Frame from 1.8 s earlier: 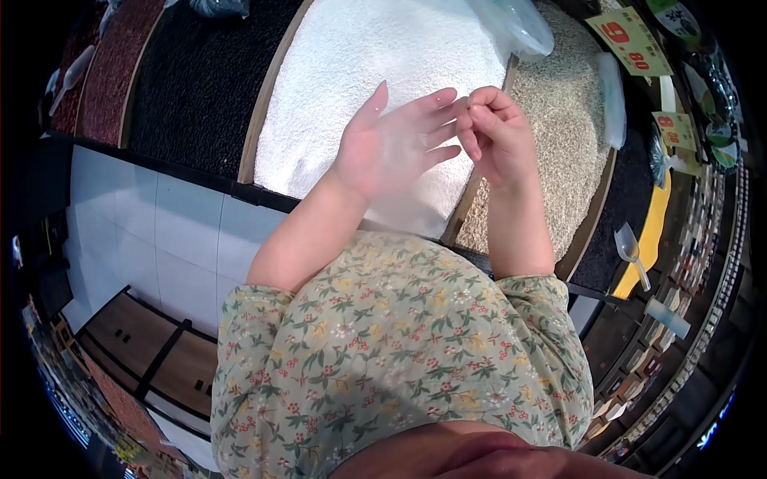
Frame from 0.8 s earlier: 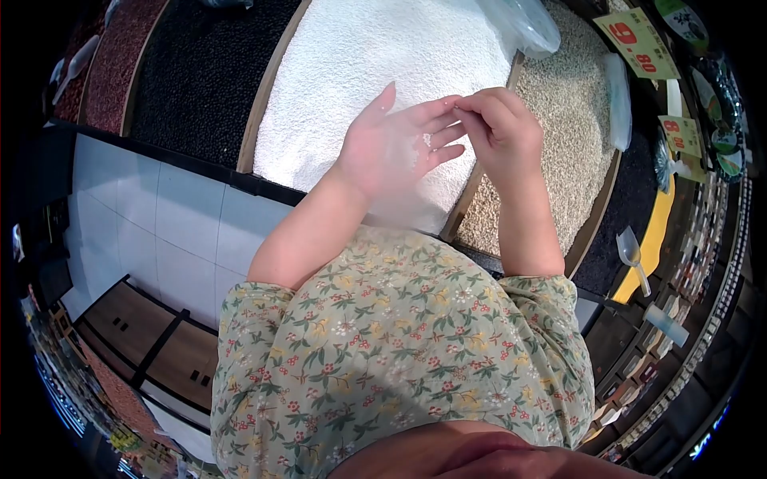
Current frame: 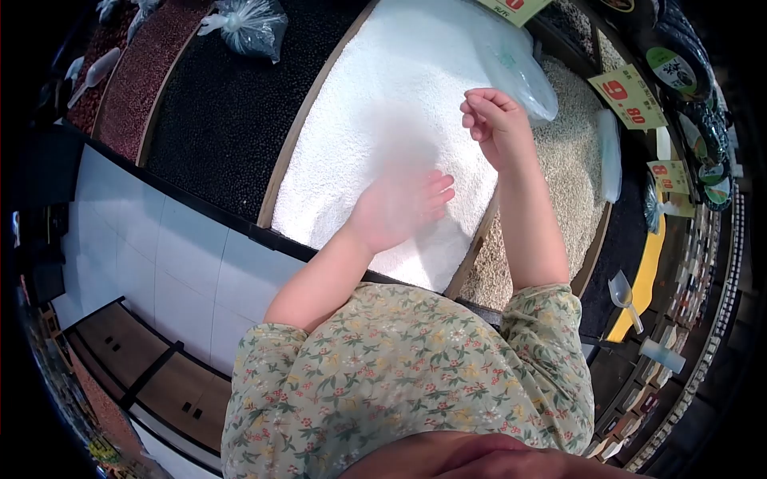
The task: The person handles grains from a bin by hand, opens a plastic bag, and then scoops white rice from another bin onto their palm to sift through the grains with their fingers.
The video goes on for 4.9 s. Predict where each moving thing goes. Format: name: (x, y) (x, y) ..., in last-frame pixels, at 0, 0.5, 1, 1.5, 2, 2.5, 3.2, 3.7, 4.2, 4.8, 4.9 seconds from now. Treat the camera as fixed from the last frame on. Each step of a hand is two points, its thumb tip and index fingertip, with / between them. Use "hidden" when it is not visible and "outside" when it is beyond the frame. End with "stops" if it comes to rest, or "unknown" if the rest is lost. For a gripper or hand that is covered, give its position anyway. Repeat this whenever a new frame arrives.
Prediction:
handful of white grains: (401, 214) (383, 207) (394, 195) (418, 224) (409, 219) (404, 210) (397, 198) stops
left hand: (401, 169)/(438, 172) (387, 163)/(425, 173) (370, 136)/(436, 144) (380, 168)/(451, 178) (364, 160)/(441, 148) unknown
right hand: (471, 97)/(464, 95) outside (456, 118)/(452, 113) (447, 199)/(438, 189) (464, 215)/(460, 207) (472, 204)/(470, 197) (459, 201)/(459, 193) (451, 202)/(450, 193) (453, 201)/(452, 193) (447, 199)/(448, 192) (445, 200)/(445, 192)

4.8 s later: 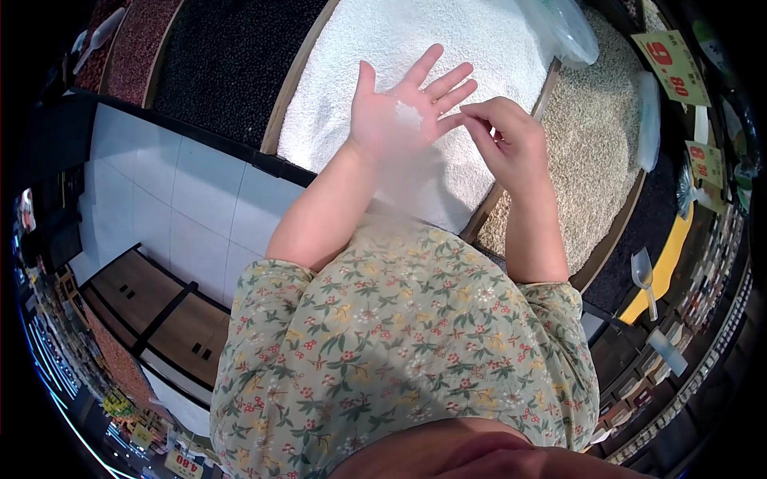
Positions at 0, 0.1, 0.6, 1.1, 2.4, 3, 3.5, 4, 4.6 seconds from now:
handful of white grains: (407, 116) (412, 120) (413, 126) (418, 135) (413, 129) (417, 132) (423, 136) (427, 139) (421, 135)
left hand: (361, 60)/(440, 47) (365, 60)/(447, 51) (369, 62)/(451, 55) (380, 67)/(467, 70) (376, 64)/(454, 64) (375, 68)/(456, 71) (385, 75)/(466, 79) (390, 72)/(468, 84) (385, 70)/(465, 77)
right hand: (469, 121)/(470, 113) (467, 121)/(467, 112) (484, 96)/(490, 85) (468, 112)/(449, 119) (485, 102)/(486, 97) (458, 128)/(458, 120) (452, 130)/(453, 122) (444, 134)/(438, 121) (450, 123)/(452, 114)

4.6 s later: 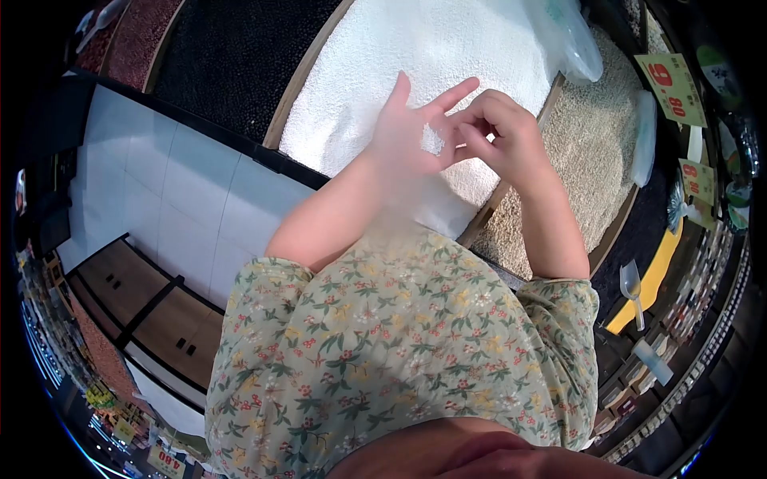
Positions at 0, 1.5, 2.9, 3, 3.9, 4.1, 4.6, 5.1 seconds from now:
handful of white grains: (431, 140) (408, 110) (413, 121) (414, 121) (414, 125) (414, 125) (412, 122) (410, 119)
left hand: (401, 73)/(479, 87) (361, 51)/(436, 42) (368, 64)/(446, 55) (368, 63)/(446, 55) unknown
right hand: (463, 131)/(466, 122) (493, 110)/(491, 101) (448, 130)/(447, 120) (445, 128)/(444, 120) (443, 129)/(442, 121) (466, 119)/(471, 110) (461, 127)/(461, 117) (452, 125)/(450, 113)

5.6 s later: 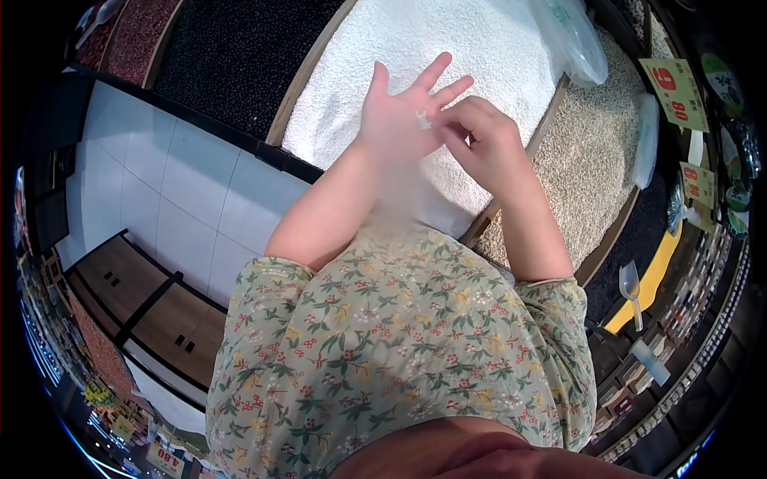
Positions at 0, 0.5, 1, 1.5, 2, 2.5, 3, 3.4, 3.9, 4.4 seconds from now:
handful of white grains: (423, 120) hidden hidden hidden (427, 127) (429, 130) (434, 135) (421, 123) (426, 127) (431, 133)
right hand: (447, 129)/(443, 118) (444, 132)/(442, 122) (447, 135)/(447, 124) (446, 136)/(445, 124) (477, 121)/(478, 119) (466, 122)/(458, 119) (445, 131)/(445, 121) (479, 113)/(479, 112) (467, 117)/(460, 117) (443, 129)/(441, 123)

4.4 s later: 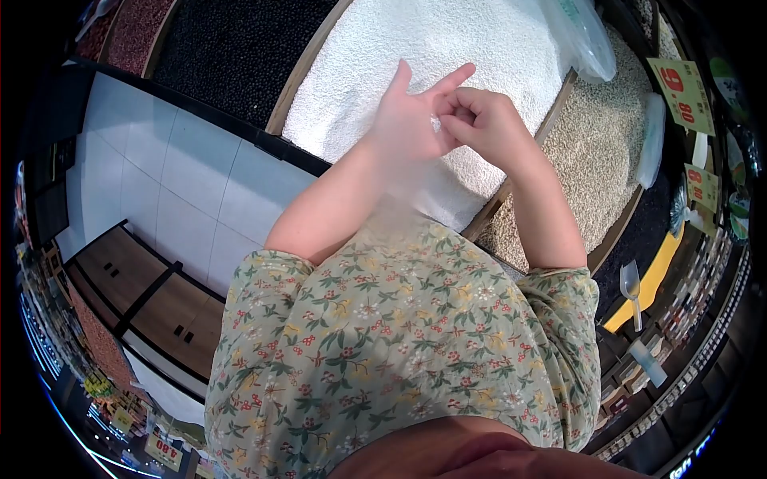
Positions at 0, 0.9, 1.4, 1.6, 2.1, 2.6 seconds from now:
handful of white grains: (435, 123) (427, 112) stops
left hand: (402, 63)/(475, 73) (386, 57)/(457, 55) (379, 50)/(453, 46) unknown
right hand: (448, 120)/(446, 113) (485, 106)/(482, 105) (454, 121)/(451, 122) (436, 121)/(439, 117) stops

